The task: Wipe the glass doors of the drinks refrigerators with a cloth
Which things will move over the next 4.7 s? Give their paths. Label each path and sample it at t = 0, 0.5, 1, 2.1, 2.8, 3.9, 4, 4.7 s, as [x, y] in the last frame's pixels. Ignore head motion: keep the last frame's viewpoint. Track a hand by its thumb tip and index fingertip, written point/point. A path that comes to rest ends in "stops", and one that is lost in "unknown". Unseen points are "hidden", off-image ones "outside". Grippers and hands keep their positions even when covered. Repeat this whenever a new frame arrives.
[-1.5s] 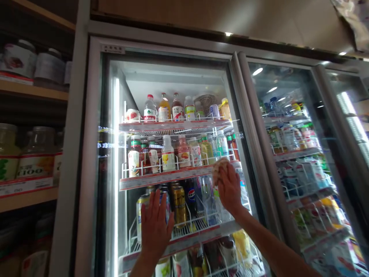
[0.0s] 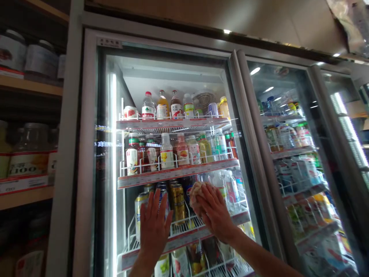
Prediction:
beige cleaning cloth: [197, 196] [222, 176] [215, 196] [220, 200] [160, 242] [187, 215] [197, 190] [242, 174]
left hand: [169, 210]/[167, 195] [169, 210]/[169, 196] [182, 220]/[183, 203] [188, 237]/[188, 217] [133, 274]/[125, 252] [148, 249]/[140, 231] [152, 243]/[143, 226] [182, 221]/[177, 204]
right hand: [207, 201]/[199, 189] [220, 192]/[217, 178] [222, 205]/[215, 192] [225, 212]/[221, 195] [169, 252]/[155, 235] [195, 224]/[185, 213] [203, 212]/[195, 199] [242, 194]/[242, 179]

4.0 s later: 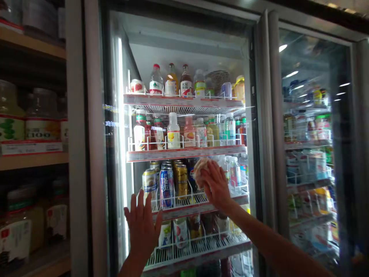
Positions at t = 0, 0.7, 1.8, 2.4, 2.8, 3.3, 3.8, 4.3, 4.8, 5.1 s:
beige cleaning cloth: [201, 170] [248, 159] [219, 172] [216, 154] [236, 124] [202, 124] [235, 104] [206, 111] [183, 126] [195, 125]
left hand: [157, 211]/[150, 196] [185, 196]/[182, 180] [200, 184]/[195, 168] [191, 168]/[186, 150] [183, 151]/[179, 133] [182, 142]/[174, 124] [182, 143]/[175, 125] [171, 141]/[163, 123] [185, 137]/[187, 121] [198, 131]/[199, 119]
right hand: [205, 190]/[199, 178] [244, 178]/[248, 164] [226, 175]/[220, 165] [221, 157]/[218, 145] [230, 137]/[231, 124] [210, 129]/[208, 117] [226, 113]/[227, 103] [204, 123]/[206, 109] [185, 152]/[180, 135] [222, 140]/[221, 127]

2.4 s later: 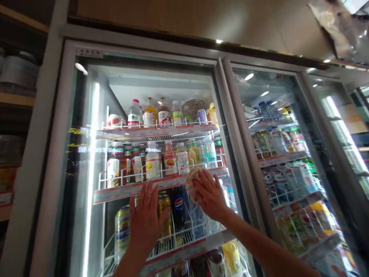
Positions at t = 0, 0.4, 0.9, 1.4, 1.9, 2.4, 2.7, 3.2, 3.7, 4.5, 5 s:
beige cleaning cloth: [194, 183] [209, 149] [177, 152] [207, 130] [179, 140] [153, 159] [168, 155] [146, 153] [148, 151] [174, 154] [134, 152]
left hand: [166, 204]/[157, 185] [155, 185]/[148, 168] [155, 175]/[143, 158] [155, 175]/[144, 159] [142, 175]/[132, 158] [154, 171]/[156, 154] [171, 161]/[172, 149] [150, 160]/[149, 147] [152, 159]/[156, 149] [169, 162]/[172, 152] [154, 159]/[152, 144]
right hand: [200, 186]/[195, 173] [206, 163]/[204, 150] [186, 157]/[183, 145] [200, 140]/[200, 129] [179, 151]/[180, 138] [157, 186]/[151, 169] [199, 166]/[196, 154] [198, 168]/[195, 155] [207, 167]/[201, 156] [214, 167]/[209, 156] [215, 166]/[210, 156]

